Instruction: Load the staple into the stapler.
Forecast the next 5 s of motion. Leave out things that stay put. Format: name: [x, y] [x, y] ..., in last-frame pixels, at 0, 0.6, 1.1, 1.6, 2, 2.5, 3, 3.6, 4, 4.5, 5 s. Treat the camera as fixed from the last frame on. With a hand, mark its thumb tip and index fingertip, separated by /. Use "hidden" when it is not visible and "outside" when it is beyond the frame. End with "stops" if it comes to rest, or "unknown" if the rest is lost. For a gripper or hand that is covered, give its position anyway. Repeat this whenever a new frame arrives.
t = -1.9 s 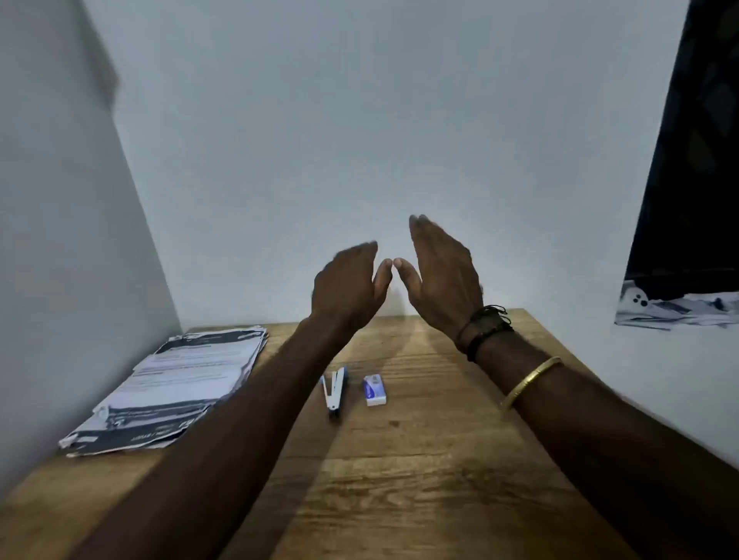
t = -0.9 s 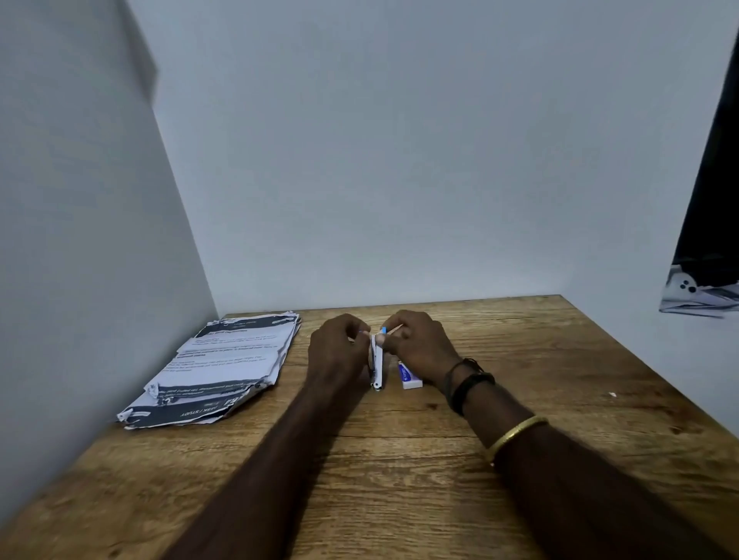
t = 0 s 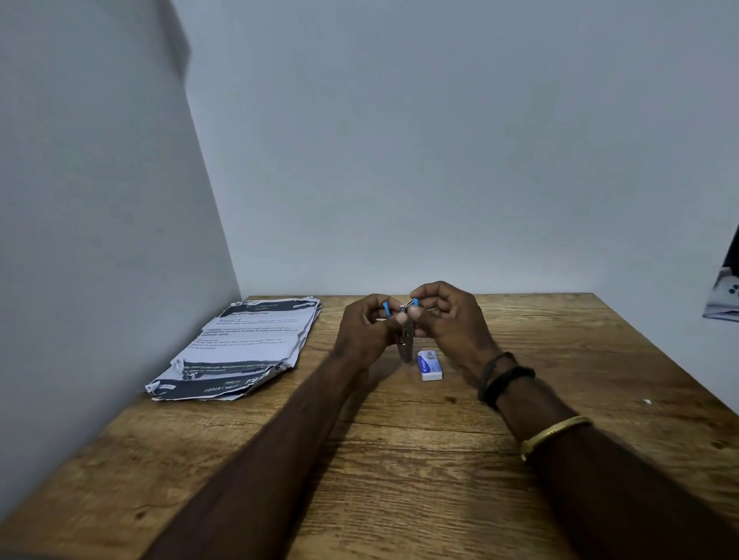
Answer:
small metal stapler with blue tips: [404, 330] [381, 318] [362, 331] [396, 321] [409, 328] [403, 331] [406, 328] [401, 325] [394, 325] stops
left hand: [405, 317]/[403, 310] [372, 301]/[376, 302] [359, 315]/[367, 305] [393, 307]/[404, 341] [401, 316]/[407, 351] [391, 315]/[395, 335] [408, 339]/[402, 328] [409, 329]/[408, 324] stops
right hand: [411, 309]/[412, 298] [419, 303]/[427, 296] [384, 363]/[398, 346] [411, 307]/[415, 306] [412, 315]/[420, 314] [422, 312]/[426, 312] [438, 307]/[441, 306] [433, 302]/[433, 297] [434, 306]/[423, 305] [431, 314]/[417, 314] [415, 305]/[415, 310]

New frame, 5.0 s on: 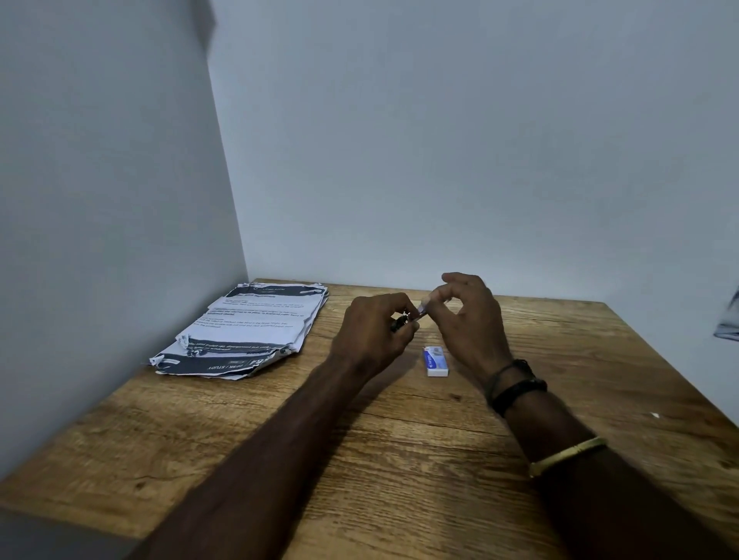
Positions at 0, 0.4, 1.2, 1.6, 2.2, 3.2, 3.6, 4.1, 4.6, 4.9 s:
small metal stapler with blue tips: [403, 321] [395, 327] [400, 342] [392, 348] stops
blue and white staple box: [435, 361] [435, 361] [433, 362] [432, 345] [411, 314] [396, 313] [398, 315] [404, 324] stops
short strip of staples: [423, 308] [407, 354] [409, 366] stops
left hand: [417, 323]/[416, 317] [393, 338]/[389, 331] [402, 348]/[390, 328] [404, 299]/[396, 293] [415, 309]/[397, 312] [396, 308]/[382, 312] [398, 310]/[387, 314] [402, 317]/[393, 326] stops
right hand: [428, 300]/[427, 305] [407, 344]/[410, 351] [417, 353]/[430, 347] [426, 326]/[439, 326] [417, 312]/[425, 311] [426, 320]/[424, 320] [426, 324]/[417, 321] [427, 336]/[422, 333] [420, 328]/[417, 327] [419, 326]/[418, 330]

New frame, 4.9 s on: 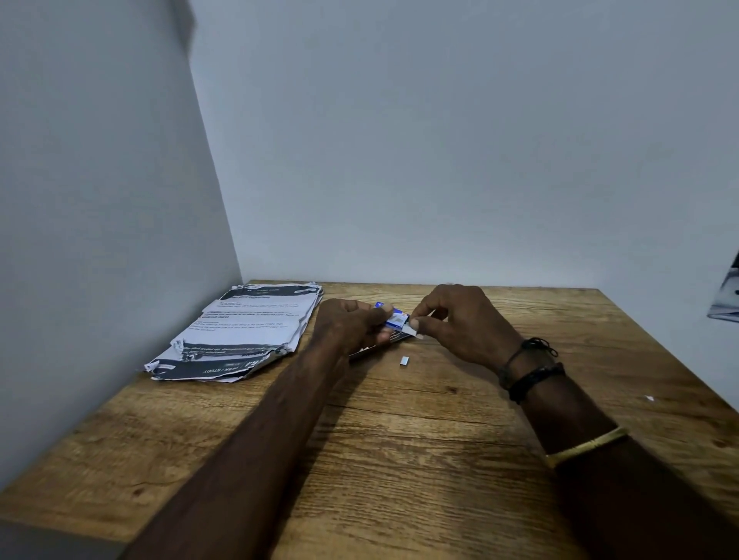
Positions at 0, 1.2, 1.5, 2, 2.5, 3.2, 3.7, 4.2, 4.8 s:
blue and white staple box: [395, 318] [400, 320] [398, 319] [397, 318] [394, 318] [375, 309] [378, 307] [380, 309] [385, 309]
short strip of staples: [404, 360] [404, 360] [404, 360] [404, 360] [404, 360] [404, 360] [404, 360] [416, 316] [415, 318]
short strip of staples: hidden hidden hidden hidden hidden [422, 337] [426, 367] stops
left hand: [394, 313]/[382, 322] [399, 313]/[389, 324] [397, 312]/[386, 323] [396, 310]/[386, 320] [394, 311]/[384, 320] [374, 304]/[362, 311] [375, 303]/[359, 308] [377, 304]/[365, 306] [384, 306]/[370, 311]
right hand: [412, 320]/[412, 324] [418, 326]/[418, 327] [420, 320]/[418, 328] [415, 318]/[413, 321] [414, 324]/[409, 323] [429, 336]/[434, 345] [414, 340]/[410, 343] [418, 313]/[416, 308] [424, 305]/[410, 294]

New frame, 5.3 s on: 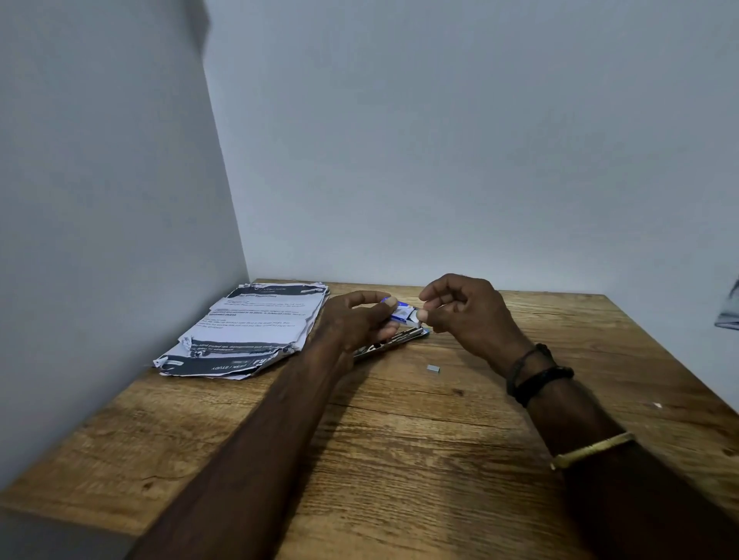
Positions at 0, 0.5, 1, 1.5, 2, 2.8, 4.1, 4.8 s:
small metal stapler with blue tips: [391, 342] [394, 341] [396, 340] [398, 338] [398, 329] [406, 326] [409, 315] [415, 317]
blue and white staple box: [401, 311] [415, 315] [437, 358] hidden hidden [445, 360] stops
short strip of staples: [433, 368] [433, 368] [433, 368] hidden hidden [422, 327] hidden hidden
left hand: [396, 304]/[392, 304] [406, 306]/[407, 312] [405, 325]/[390, 308] [393, 346]/[385, 340] [388, 335]/[390, 327] [413, 330]/[417, 318] [405, 318]/[406, 306] [412, 314]/[410, 306]
right hand: [418, 315]/[423, 302] [408, 325]/[423, 315] [449, 366]/[451, 357] [433, 370]/[428, 370] [422, 353]/[423, 354] [428, 324]/[430, 320] [441, 314]/[436, 310] [445, 313]/[441, 310]

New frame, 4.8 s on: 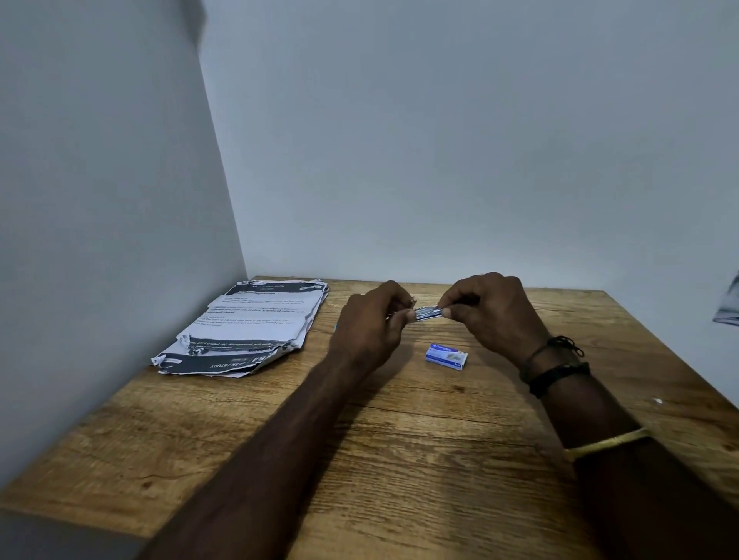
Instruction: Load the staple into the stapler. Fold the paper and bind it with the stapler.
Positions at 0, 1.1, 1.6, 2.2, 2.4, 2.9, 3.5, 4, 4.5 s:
small metal stapler with blue tips: [416, 314] [410, 322] [410, 330] [422, 302] [421, 309] [418, 313] [396, 315] [389, 339] hidden
left hand: [412, 311]/[411, 303] [404, 320]/[413, 311] [412, 320]/[413, 314] [418, 306]/[429, 311] [428, 301]/[426, 313] [424, 309]/[421, 315] [402, 303]/[399, 306] [379, 314]/[386, 321] [315, 283]/[324, 287]
right hand: [446, 310]/[442, 307] [437, 313]/[432, 305] [413, 351]/[406, 310] [419, 316]/[430, 285] [426, 322]/[430, 284] [425, 325]/[429, 284] [403, 334]/[411, 301] [384, 344]/[391, 322] [325, 292]/[316, 286]

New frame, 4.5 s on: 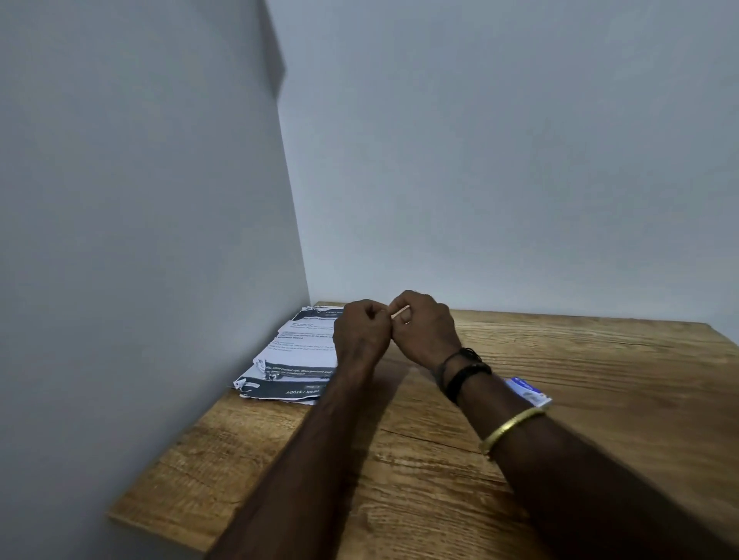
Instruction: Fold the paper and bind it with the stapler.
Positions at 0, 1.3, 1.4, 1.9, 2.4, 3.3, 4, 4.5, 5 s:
small metal stapler with blue tips: hidden [476, 385] [476, 385] [476, 385] [476, 385] [476, 385] [476, 385] [467, 380] [511, 328]
printed paper sheets with dark borders: [314, 343] [312, 330] [312, 325] [353, 312] [462, 329] [516, 354] [498, 314] [492, 339] [487, 338]
left hand: [386, 313]/[394, 317] [335, 310]/[342, 302] [334, 303]/[341, 295] [386, 291]/[390, 282] [494, 305]/[489, 297] [467, 332]/[464, 326] [447, 325]/[444, 300] [458, 348]/[450, 320] [451, 329]/[442, 309]
right hand: [396, 322]/[387, 316] [353, 330]/[347, 314] [349, 325]/[346, 308] [393, 314]/[395, 296] [506, 328]/[510, 308] [566, 344]/[565, 339] [565, 317]/[559, 319] [477, 400]/[496, 395] [517, 315]/[515, 324]

